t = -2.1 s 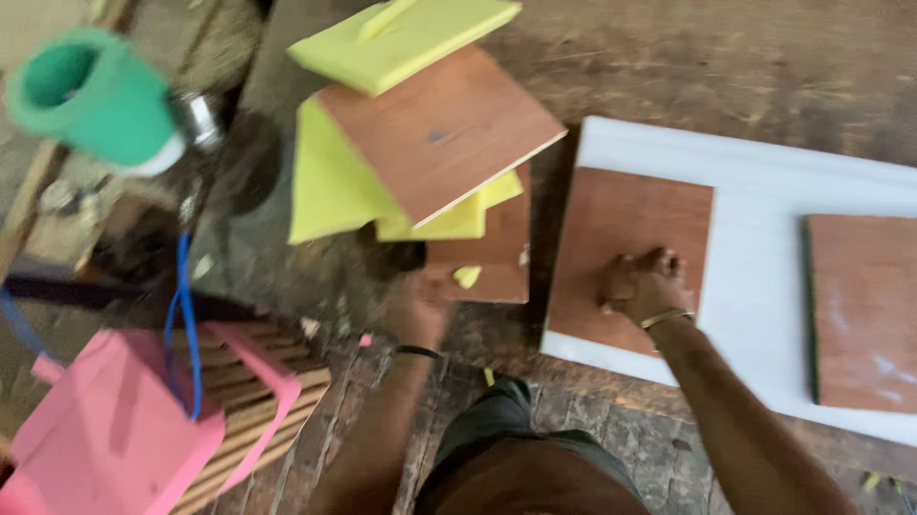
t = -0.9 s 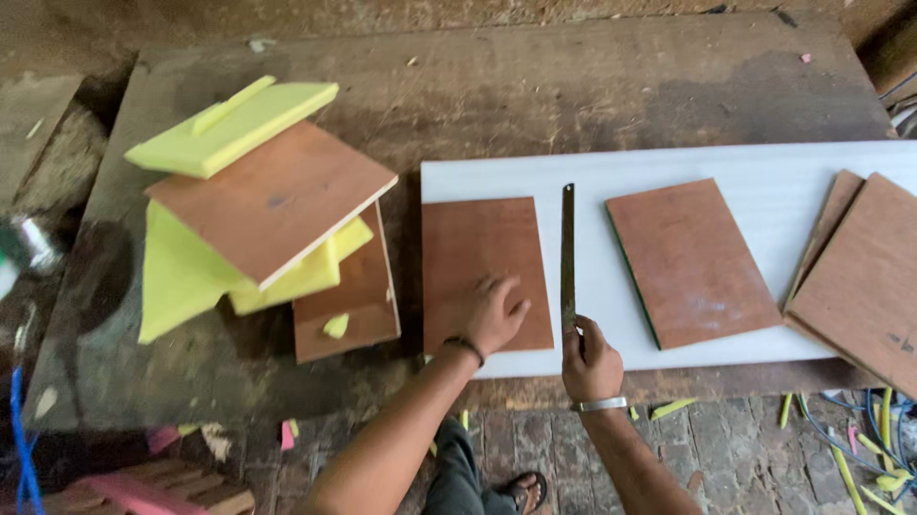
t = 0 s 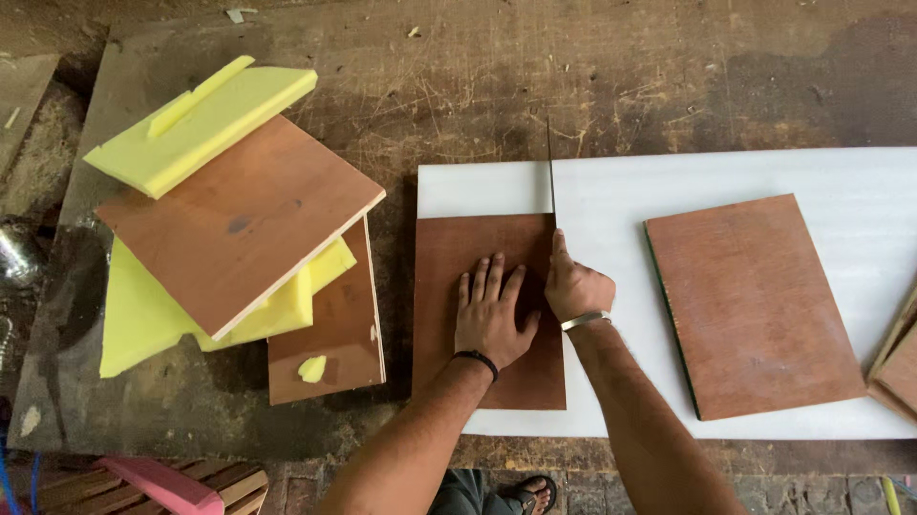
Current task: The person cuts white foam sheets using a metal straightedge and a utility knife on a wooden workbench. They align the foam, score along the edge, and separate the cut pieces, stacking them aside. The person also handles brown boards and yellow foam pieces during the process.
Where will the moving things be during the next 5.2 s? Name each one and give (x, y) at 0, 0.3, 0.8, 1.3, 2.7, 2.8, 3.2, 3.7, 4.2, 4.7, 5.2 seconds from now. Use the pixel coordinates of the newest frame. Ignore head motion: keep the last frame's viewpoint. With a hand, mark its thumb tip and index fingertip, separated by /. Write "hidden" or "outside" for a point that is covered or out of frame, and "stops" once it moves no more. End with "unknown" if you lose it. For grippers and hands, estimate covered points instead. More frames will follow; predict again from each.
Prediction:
long metal blade: (552, 179) (554, 224) (563, 400) (588, 510) (557, 240) (558, 280) (562, 437) (583, 478) (552, 194) (563, 178) (556, 178)
right hand: (554, 261)/(557, 234) (560, 309)/(561, 277) (566, 487)/(577, 450) outside (562, 318)/(562, 281) (565, 359)/(565, 322) outside/(575, 478) outside (559, 279)/(564, 247) (563, 259)/(570, 228) (560, 259)/(563, 225)

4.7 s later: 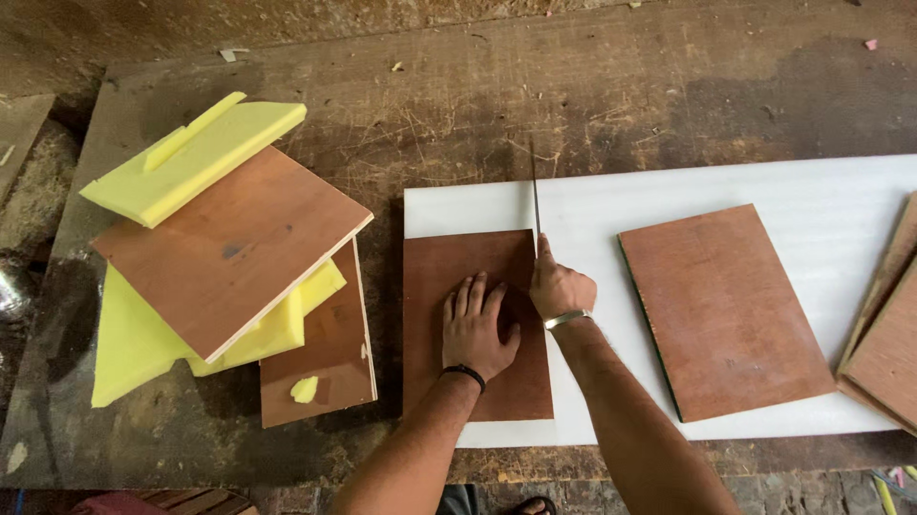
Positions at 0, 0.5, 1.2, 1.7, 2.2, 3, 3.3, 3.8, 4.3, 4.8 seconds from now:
long metal blade: (534, 189) (529, 190) (573, 505) (788, 267) (847, 348) (671, 256) (669, 282) (666, 463) (672, 344) (663, 276)
plywood board with white foam backing: (474, 326) (476, 328) (456, 316) (432, 321) (572, 334) stops
wide white foam offcut: hidden hidden hidden (456, 184) (707, 319) (684, 332) stops
narrow white foam strip: hidden hidden hidden (405, 445) (455, 394) (462, 326) stops
left hand: (515, 327)/(500, 283) (514, 329)/(500, 284) (448, 321)/(405, 285) (410, 293)/(398, 285) (587, 287)/(582, 258) (623, 386)/(641, 316) (630, 406)/(646, 316) (633, 415)/(646, 314) stops
right hand: (539, 263)/(544, 235) (537, 264)/(539, 233) outside (785, 348)/(791, 345) (764, 418)/(764, 416) (671, 350)/(677, 309) (668, 373)/(675, 333) outside (661, 450)/(683, 412) (658, 369)/(666, 328)

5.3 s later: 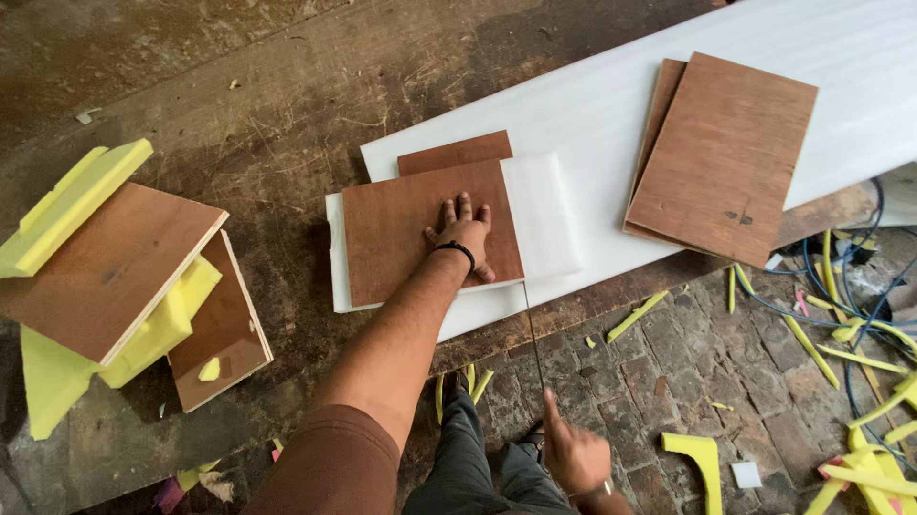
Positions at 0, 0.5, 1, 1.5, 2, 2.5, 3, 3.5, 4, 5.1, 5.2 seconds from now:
long metal blade: (533, 336) (576, 359) (587, 196) (544, 173) (506, 153) (558, 153) (555, 165) (463, 167) (447, 160) (489, 174) (473, 172)
plywood board with white foam backing: (431, 232) (431, 232) (428, 233) (430, 238) (433, 231) (436, 228) (424, 221) (395, 245) (342, 325) (412, 247) (409, 245)
brown plywood board: (456, 152) (456, 152) (456, 152) (456, 152) (456, 152) (464, 144) (464, 143) (453, 184) (432, 246) (446, 320) (446, 320)
wide white foam offcut: (542, 217) (542, 217) (542, 217) (769, 196) hidden hidden hidden hidden hidden hidden hidden
narrow white foam strip: (338, 253) (338, 253) (338, 253) (338, 253) (334, 246) (337, 240) (318, 228) (305, 184) (188, 274) (483, 185) (483, 185)
left hand: (492, 285)/(486, 203) (492, 284)/(485, 203) (489, 283)/(483, 203) (492, 284)/(483, 203) (429, 279)/(439, 293) (419, 258)/(420, 276) (395, 275)/(393, 276) (333, 260)/(329, 258) (273, 271)/(284, 262) (479, 234)/(456, 193) (479, 235)/(456, 194)
right hand: (552, 421)/(556, 387) (616, 431)/(625, 421) (560, 252)/(568, 269) (742, 254)/(757, 268) (538, 220)/(532, 212) (535, 224)/(527, 226) (537, 232)/(527, 239) (498, 207)/(494, 203) (484, 205)/(493, 210) (513, 248)/(516, 220) (510, 239)/(506, 214)

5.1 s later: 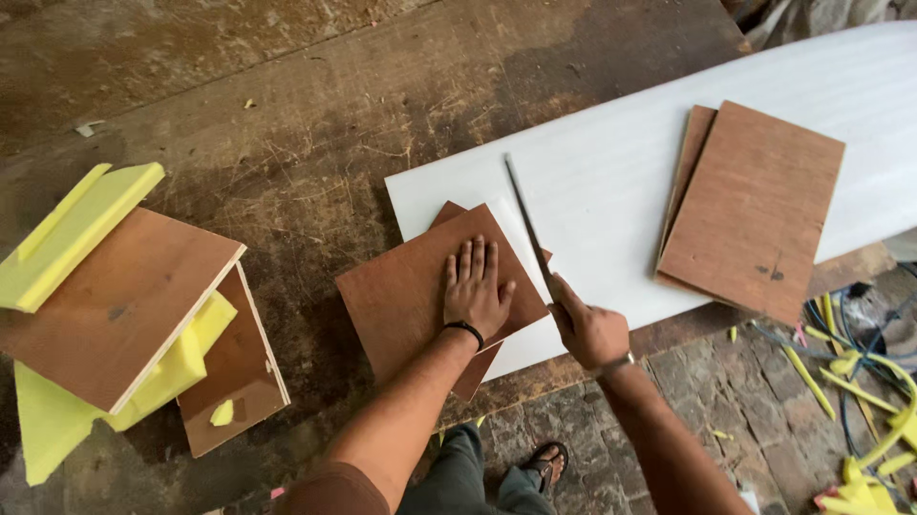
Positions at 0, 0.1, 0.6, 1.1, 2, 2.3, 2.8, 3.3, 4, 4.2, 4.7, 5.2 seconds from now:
long metal blade: (527, 222) (509, 217) (488, 190) (545, 316) (483, 189) (528, 274) (562, 344) (528, 280) (602, 211) (658, 163) (680, 137) (660, 136)
narrow white foam strip: (521, 246) (521, 246) (521, 246) (521, 246) (521, 246) (521, 246) (521, 246) (521, 246) (661, 163) (678, 150) (678, 135) (679, 125)
right hand: (551, 302)/(555, 272) (546, 290)/(543, 263) (518, 253)/(512, 226) (584, 378)/(574, 346) (516, 255)/(509, 228) (567, 341)/(556, 309) (598, 406)/(591, 375) (568, 349)/(554, 315) (624, 296)/(629, 280) (636, 250)/(683, 227) (683, 199)/(719, 188) (675, 189)/(708, 165)

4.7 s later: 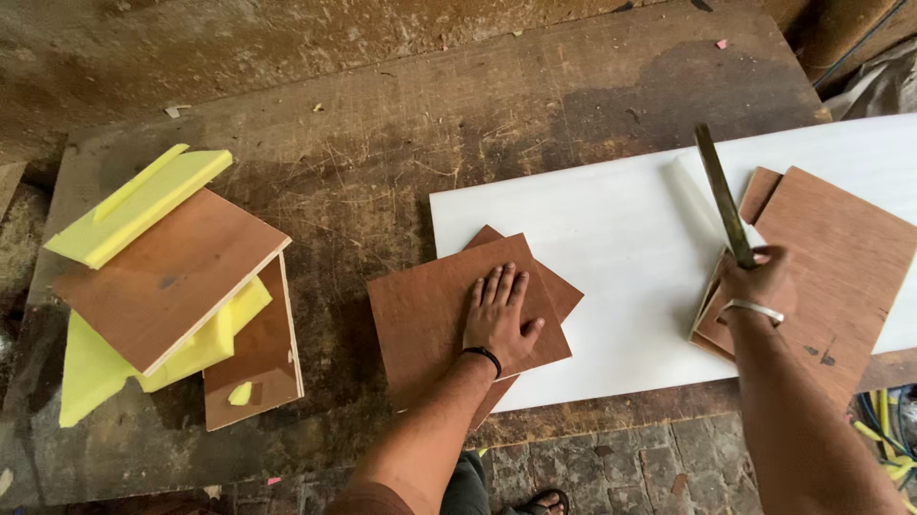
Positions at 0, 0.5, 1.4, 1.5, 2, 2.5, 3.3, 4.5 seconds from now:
long metal blade: (722, 196) (702, 193) (615, 218) (606, 221) (559, 235) (641, 255) (562, 344) (574, 340)
plywood board with white foam backing: (467, 320) (469, 319) (459, 317) (461, 319) (467, 323) (472, 315) (460, 323) (306, 284)
narrow white foam strip: (719, 197) (722, 187) hidden hidden hidden hidden outside hidden
left hand: (539, 318)/(521, 270) (539, 319)/(522, 270) (530, 322)/(518, 272) (508, 323)/(496, 281) (400, 349)/(414, 382) (399, 342)/(423, 364) (385, 357)/(419, 381) (297, 335)/(310, 333)
right hand: (719, 259)/(759, 253) (711, 248)/(750, 228) (751, 456)/(753, 445) (675, 420)/(674, 407) (569, 302)/(564, 296) (589, 333)/(586, 325) (504, 390)/(533, 387) (522, 404)/(555, 398)

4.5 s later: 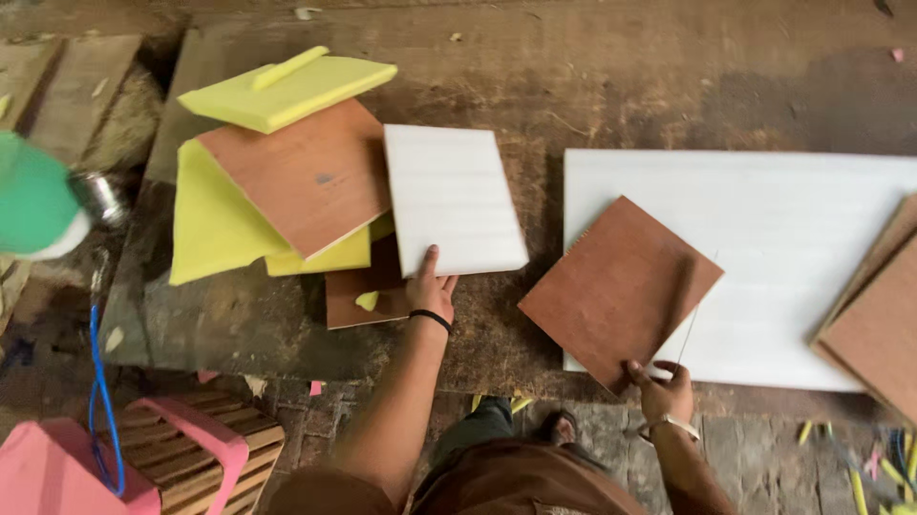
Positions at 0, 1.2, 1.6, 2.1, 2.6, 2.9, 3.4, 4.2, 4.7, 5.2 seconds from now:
long metal blade: (695, 312) (814, 355) outside outside outside outside outside outside outside outside
plywood board with white foam backing: (453, 200) (557, 347) outside outside outside outside outside outside outside outside
left hand: (435, 249)/(432, 252) (434, 343)/(455, 317) (631, 395)/(651, 382) outside outside outside outside outside outside outside
right hand: (628, 362)/(656, 364) (740, 415)/(708, 397) outside outside outside outside outside outside outside outside

